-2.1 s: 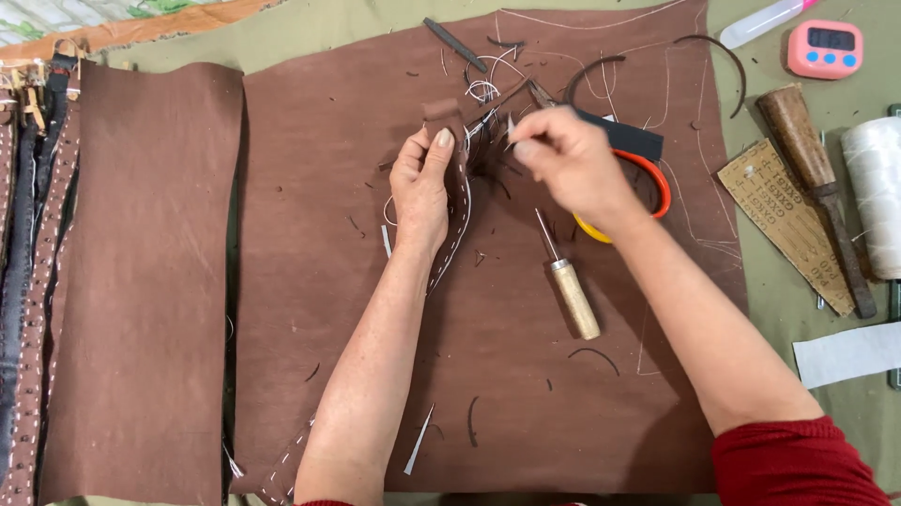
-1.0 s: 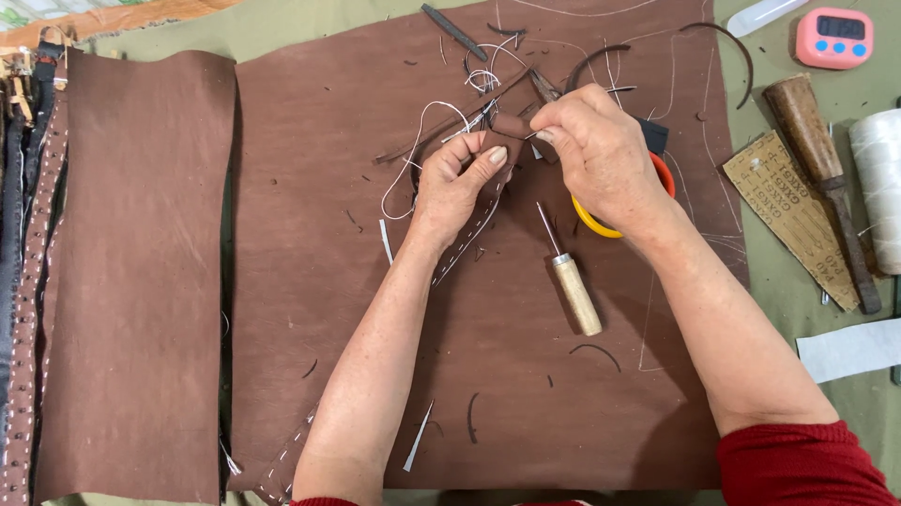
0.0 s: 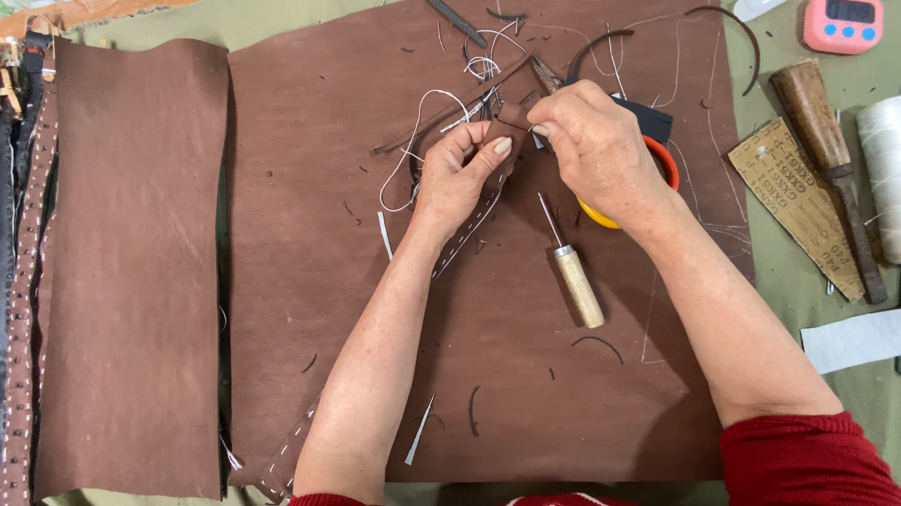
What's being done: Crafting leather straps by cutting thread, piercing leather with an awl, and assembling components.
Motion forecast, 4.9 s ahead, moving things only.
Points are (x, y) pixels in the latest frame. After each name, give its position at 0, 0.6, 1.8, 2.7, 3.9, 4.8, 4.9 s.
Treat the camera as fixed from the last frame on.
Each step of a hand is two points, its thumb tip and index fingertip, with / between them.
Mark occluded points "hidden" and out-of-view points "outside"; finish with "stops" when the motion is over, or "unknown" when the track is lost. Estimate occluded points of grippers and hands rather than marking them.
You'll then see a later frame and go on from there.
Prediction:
black strip with white backing: (524, 128) (523, 129) (548, 103) (562, 91) (516, 138) outside outside
left hand: (506, 141)/(508, 137) (508, 142)/(508, 139) (495, 137)/(496, 133) (525, 186)/(532, 173) (487, 144)/(490, 133) (480, 134)/(478, 141) (479, 132)/(477, 144)
right hand: (548, 119)/(536, 118) (548, 120)/(538, 120) (560, 110)/(556, 101) (555, 97)/(553, 96) (513, 165)/(509, 156) (693, 27)/(686, 7) (672, 28)/(672, 17)

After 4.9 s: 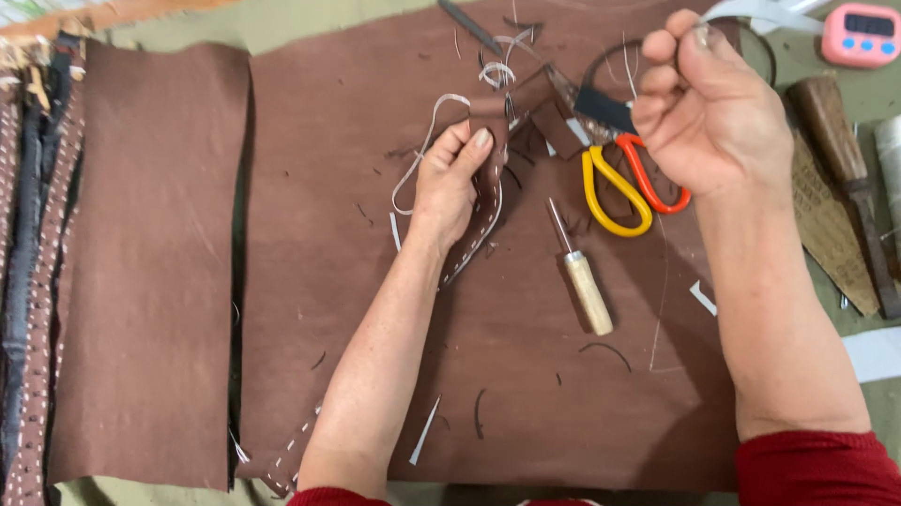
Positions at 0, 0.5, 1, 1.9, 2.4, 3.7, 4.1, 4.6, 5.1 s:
black strip with white backing: (732, 8) (637, 71) (600, 113) (600, 111) (599, 117) (599, 128) stops
left hand: (487, 135)/(485, 146) (491, 140)/(484, 118) (500, 147)/(497, 119) (507, 150)/(504, 119) (509, 150)/(505, 119) (511, 149)/(508, 123) (514, 152)/(509, 125) stops
right hand: (680, 36)/(680, 25) (591, 99)/(609, 99) (558, 122)/(563, 105) (550, 121)/(553, 116) (553, 122)/(558, 113) (559, 133)/(561, 129) (559, 133)/(563, 128) (570, 138)/(566, 130) (561, 132)/(565, 128)

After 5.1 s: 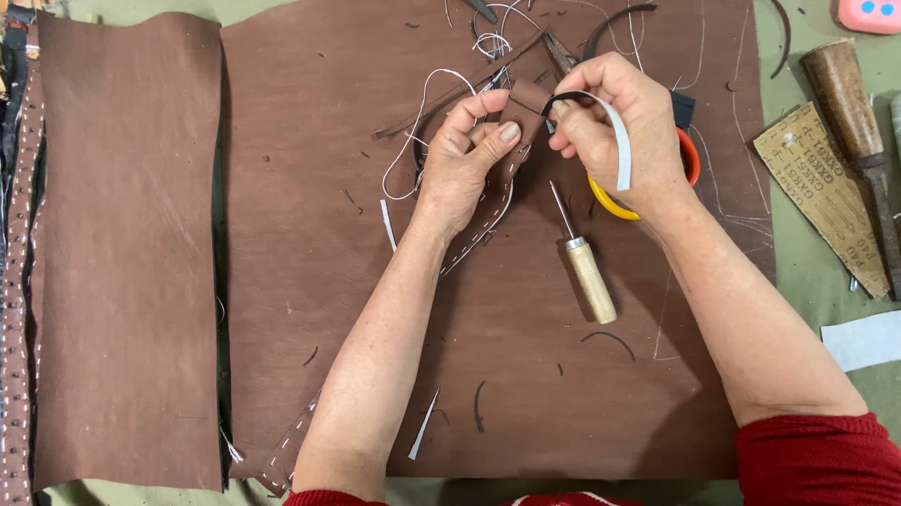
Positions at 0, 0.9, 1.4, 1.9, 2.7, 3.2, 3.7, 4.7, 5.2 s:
brown leather strap with white stitching: (469, 236) (421, 242) (407, 234) (410, 227) (397, 247) (400, 244) (404, 239) (410, 236) (410, 234)
black strip with white backing: (602, 101) (731, 33) (726, 34) (708, 38) (665, 54) (651, 64) (636, 72) (591, 95) (591, 95)
thin curling leather strip: (429, 112) (429, 112) (429, 112) (429, 112) (429, 112) (429, 112) (429, 112) (485, 114) (526, 108)
loose white thread: (417, 124) (417, 124) (417, 124) (417, 124) (417, 124) (417, 124) (417, 124) (477, 129) (505, 148)
left hand: (513, 131)/(505, 100) (389, 87)/(369, 66) (353, 84)/(334, 70) (370, 79)/(352, 65) (323, 86)/(307, 76) (333, 81)/(316, 71) (342, 80)/(323, 70) (367, 76)/(345, 62) (371, 80)/(351, 67)
right hand: (559, 105)/(564, 100) (696, 26)/(697, 26) (688, 25)/(692, 17) (678, 32)/(682, 22) (637, 43)/(631, 32) (639, 54)/(631, 38) (560, 94)/(551, 91) (515, 116)/(525, 126) (562, 73)/(550, 87)

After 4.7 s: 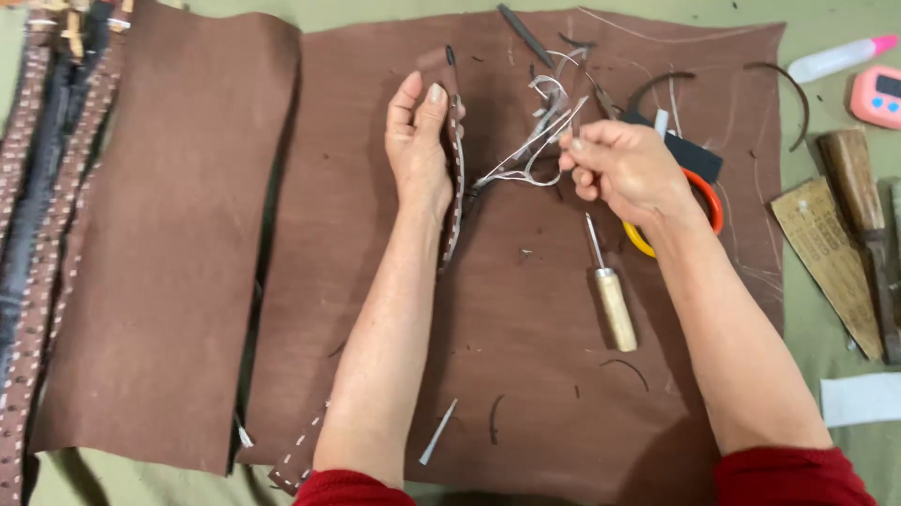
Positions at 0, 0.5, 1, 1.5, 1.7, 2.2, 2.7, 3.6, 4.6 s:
thin curling leather strip: (542, 141) (579, 142) (543, 161) (609, 164) (603, 156) (587, 176) (551, 202) stops
long brown leather strip: hidden hidden hidden hidden hidden hidden hidden (594, 137) (638, 124)
loose white thread: (535, 152) (554, 174) (538, 174) (580, 164) (579, 163) (588, 179) (580, 186) (580, 186) (592, 169)
right hand: (567, 147)/(575, 157) (614, 116)/(603, 126) (556, 156)/(551, 144) (588, 148)/(593, 160) (601, 139)/(607, 154) (624, 125)/(631, 67) (591, 148)/(594, 120) (611, 171)/(618, 166) (640, 128)/(643, 122)

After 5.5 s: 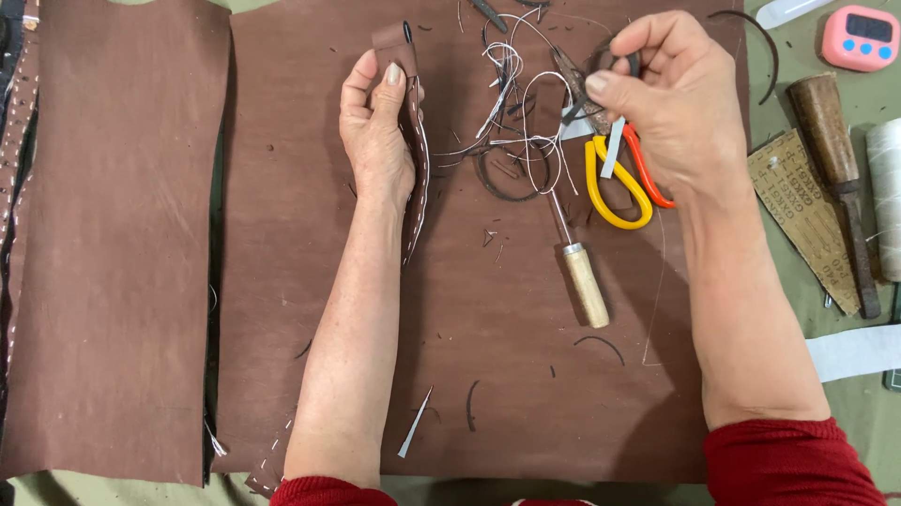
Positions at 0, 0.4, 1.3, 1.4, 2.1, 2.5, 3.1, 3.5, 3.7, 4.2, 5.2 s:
brown leather strap with white stitching: (415, 225) (417, 223) (408, 231) (410, 235) (420, 214) (447, 211) (485, 122) (500, 115) (503, 116) (461, 204) (462, 205)
short dark leather strip: (489, 14) (489, 14) (489, 14) (489, 14) outside (546, 44) (537, 77) (532, 86) (532, 94) (538, 71) (528, 65)
long brown leather strip: (619, 59) (712, 21) hidden hidden hidden hidden hidden hidden hidden hidden (619, 95)
left hand: (397, 71)/(374, 57) (396, 72)/(375, 58) (354, 61)/(342, 52) (358, 66)/(344, 58) (397, 65)/(385, 52) (480, 89)/(460, 58) (514, 115)/(491, 57) (526, 115)/(517, 56) (524, 118)/(521, 68) (504, 106)/(492, 58) (499, 101)/(483, 54)
right hand: (581, 86)/(619, 49) (703, 0)/(701, 20) (561, 85)/(556, 77) (548, 64)/(540, 62) (490, 11)/outside (553, 62)/(554, 44) (570, 60)/(549, 42) (570, 60)/(541, 48) (566, 64)/(540, 52) (553, 61)/(544, 46) (535, 85)/(535, 59)

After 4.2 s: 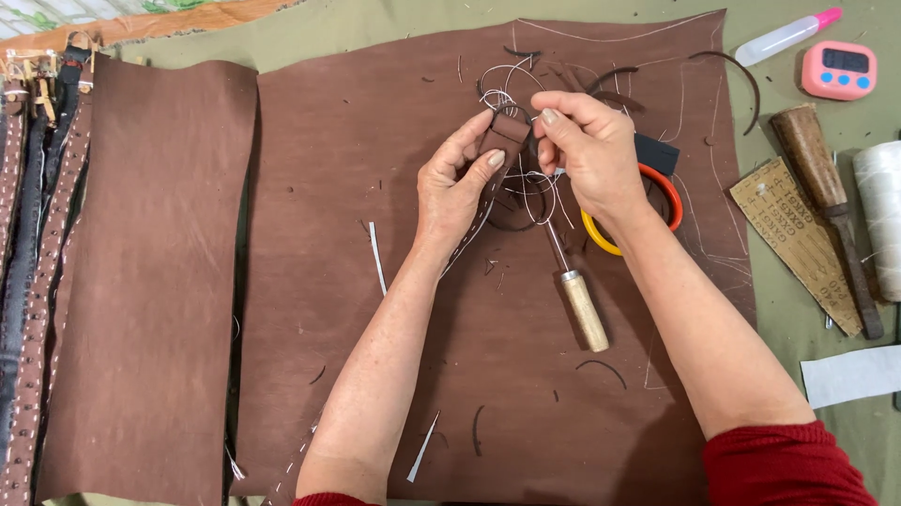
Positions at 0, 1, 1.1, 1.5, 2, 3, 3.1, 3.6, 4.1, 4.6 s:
short dark leather strip: (529, 124) (520, 119) (519, 119) (521, 116) (519, 114) stops
right hand: (543, 115)/(534, 101) (528, 136)/(526, 113) (524, 137)/(524, 115) (522, 137)/(527, 117) (521, 137)/(523, 119) (520, 131)/(509, 134) (520, 133)/(509, 135) (519, 133)/(508, 135) (518, 135)/(506, 144) (518, 135)/(512, 143)

